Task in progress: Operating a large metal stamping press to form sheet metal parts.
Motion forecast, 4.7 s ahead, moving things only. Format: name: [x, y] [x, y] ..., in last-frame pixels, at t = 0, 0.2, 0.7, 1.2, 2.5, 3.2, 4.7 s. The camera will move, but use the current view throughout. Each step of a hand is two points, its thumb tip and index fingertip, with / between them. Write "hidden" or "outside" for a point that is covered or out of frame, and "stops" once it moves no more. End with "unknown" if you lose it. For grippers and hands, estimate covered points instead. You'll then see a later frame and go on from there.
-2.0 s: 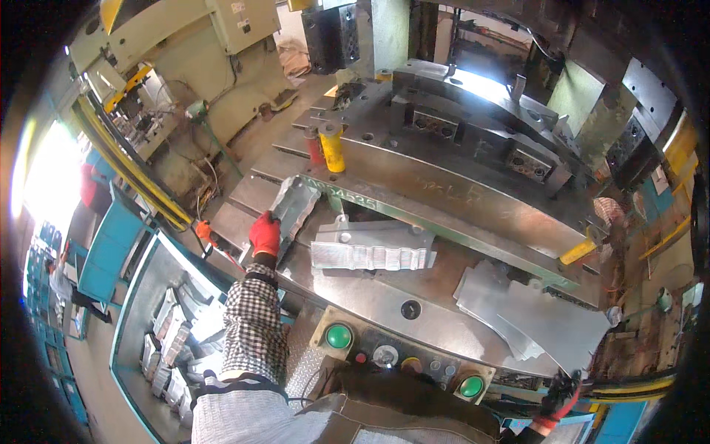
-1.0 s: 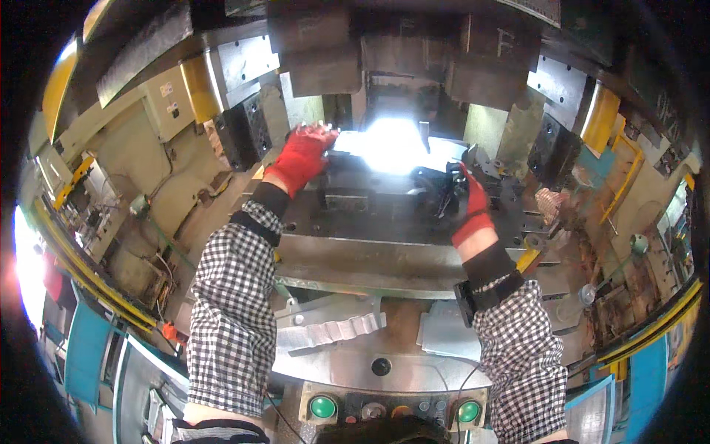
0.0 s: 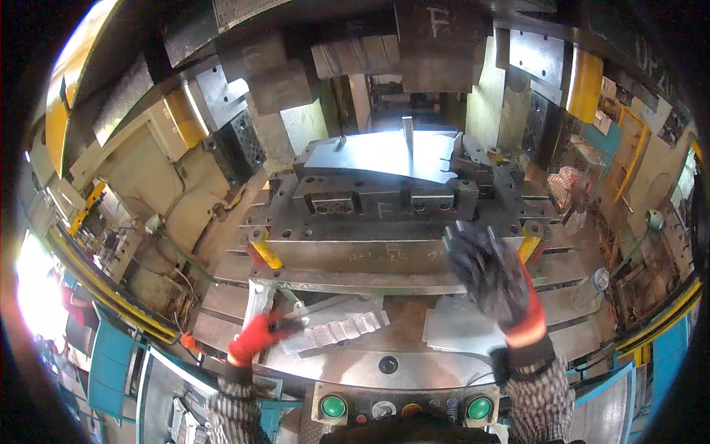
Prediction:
sheet metal workpiece: [384, 155] [384, 155] [384, 155] [384, 155] [384, 155] [250, 205] hidden
sheet metal workpiece: [466, 326] [466, 326] [466, 326] [466, 326] [466, 326] [482, 331] [378, 150]
left hand: [291, 338]/[293, 324] [296, 397]/[302, 387] [333, 404]/[317, 392] [335, 402]/[319, 391] [375, 163]/[379, 126] [218, 274]/[209, 252] [312, 165]/[320, 141]
right hand: [508, 260]/[484, 247] [507, 388]/[514, 379] [476, 407]/[493, 386] [475, 405]/[501, 386] [517, 392]/[522, 385] [524, 356]/[523, 369] [456, 159]/[448, 149]

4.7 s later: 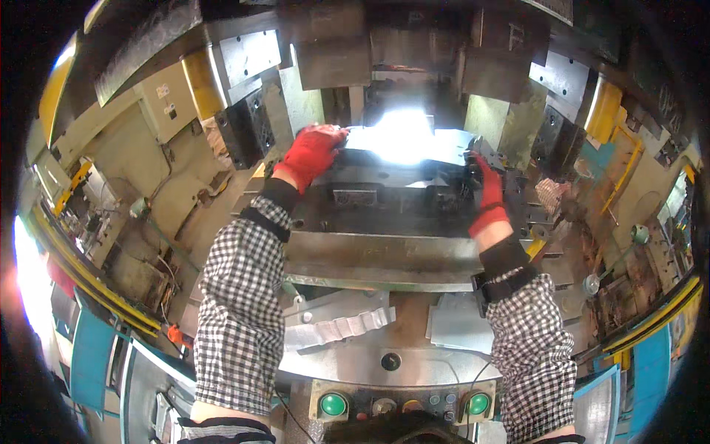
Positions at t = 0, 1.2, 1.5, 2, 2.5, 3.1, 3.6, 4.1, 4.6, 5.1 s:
sheet metal workpiece: [405, 144] [440, 148] [440, 148] [440, 148] [440, 148] [440, 148] [440, 148] [446, 129] [222, 260] [260, 293]
sheet metal workpiece: [460, 322] [460, 322] [460, 322] [460, 322] [460, 322] [460, 322] [460, 322] [460, 322] [489, 328] [495, 332]
left hand: [336, 153]/[346, 129] [349, 173]/[356, 146] [285, 371]/[289, 357] [325, 404]/[317, 395] [329, 402]/[320, 395] [323, 398]/[315, 396] [389, 210]/[386, 160] [374, 144]/[388, 124] [212, 308]/[208, 294] [261, 298]/[256, 292]
right hand: [477, 162]/[469, 151] [506, 182]/[489, 175] [519, 342]/[508, 343] [470, 408]/[496, 390] [469, 407]/[499, 391] [470, 408]/[497, 390] [481, 401]/[490, 392] [526, 368]/[520, 367] [523, 355]/[521, 366] [536, 359]/[526, 364]

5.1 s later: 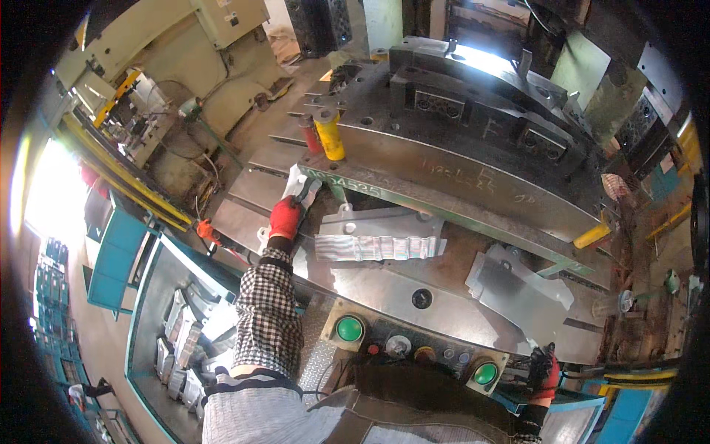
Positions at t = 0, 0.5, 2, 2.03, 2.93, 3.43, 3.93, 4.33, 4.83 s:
sheet metal workpiece: [297, 198] [289, 212] stops
sheet metal workpiece: [521, 302] [605, 261] [494, 86] [494, 86] [472, 76] stops
left hand: [298, 204]/[293, 197] [305, 208]/[304, 199] [429, 63]/[444, 54] [428, 62]/[443, 53] [332, 325]/[327, 307] [340, 330]/[331, 310] [335, 324]/[329, 307] [336, 325]/[332, 307] [441, 138]/[448, 101]
right hand: [550, 347]/[539, 349] [616, 366]/[625, 348] [579, 142]/[566, 127] [581, 140]/[568, 126] [475, 375]/[500, 364] [472, 374]/[502, 364] [471, 371]/[502, 364] [470, 371]/[501, 364] [481, 369]/[499, 362]

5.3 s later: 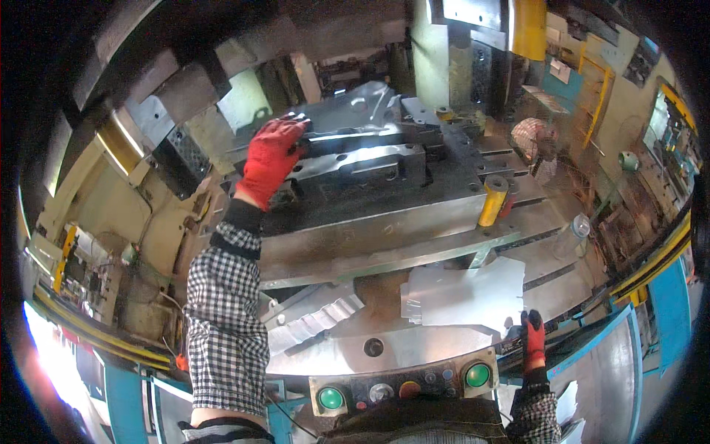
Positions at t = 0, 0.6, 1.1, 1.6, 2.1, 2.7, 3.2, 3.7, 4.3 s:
sheet metal workpiece: [338, 114] [193, 297] [241, 306] [241, 326] stops
sheet metal workpiece: [467, 294] [476, 291] [512, 294] [402, 173] [334, 129] stops
left hand: [302, 147]/[308, 123] [203, 329]/[193, 320] [244, 319]/[239, 314] [230, 275]/[214, 259] [266, 155]/[274, 132] [270, 157]/[278, 140] [296, 353]/[299, 338] [333, 395]/[320, 383] [321, 392]/[311, 374]
right hand: [528, 320]/[530, 314] [532, 306]/[532, 312] [574, 316]/[574, 305] [527, 217]/[513, 197] [397, 121]/[384, 122] [416, 145]/[398, 143] [456, 242]/[440, 237] [476, 374]/[494, 351] [470, 372]/[499, 351]

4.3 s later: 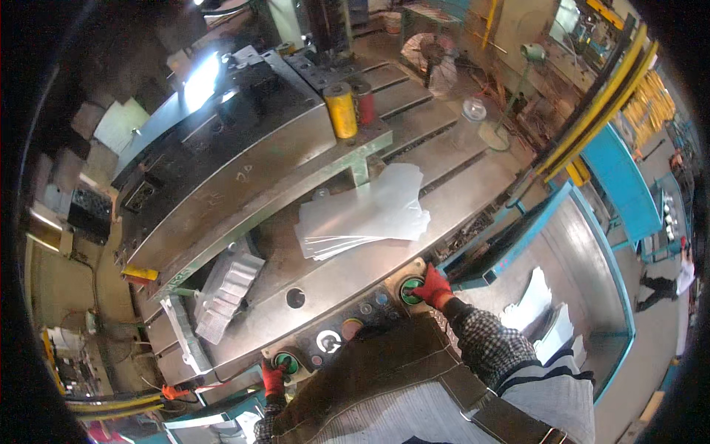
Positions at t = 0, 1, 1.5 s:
left hand: [285, 365]/[269, 353] [264, 364]/[261, 361] [148, 148]/[132, 128]
right hand: [409, 292]/[432, 262] [426, 251]/[430, 248] [420, 228]/[415, 246]

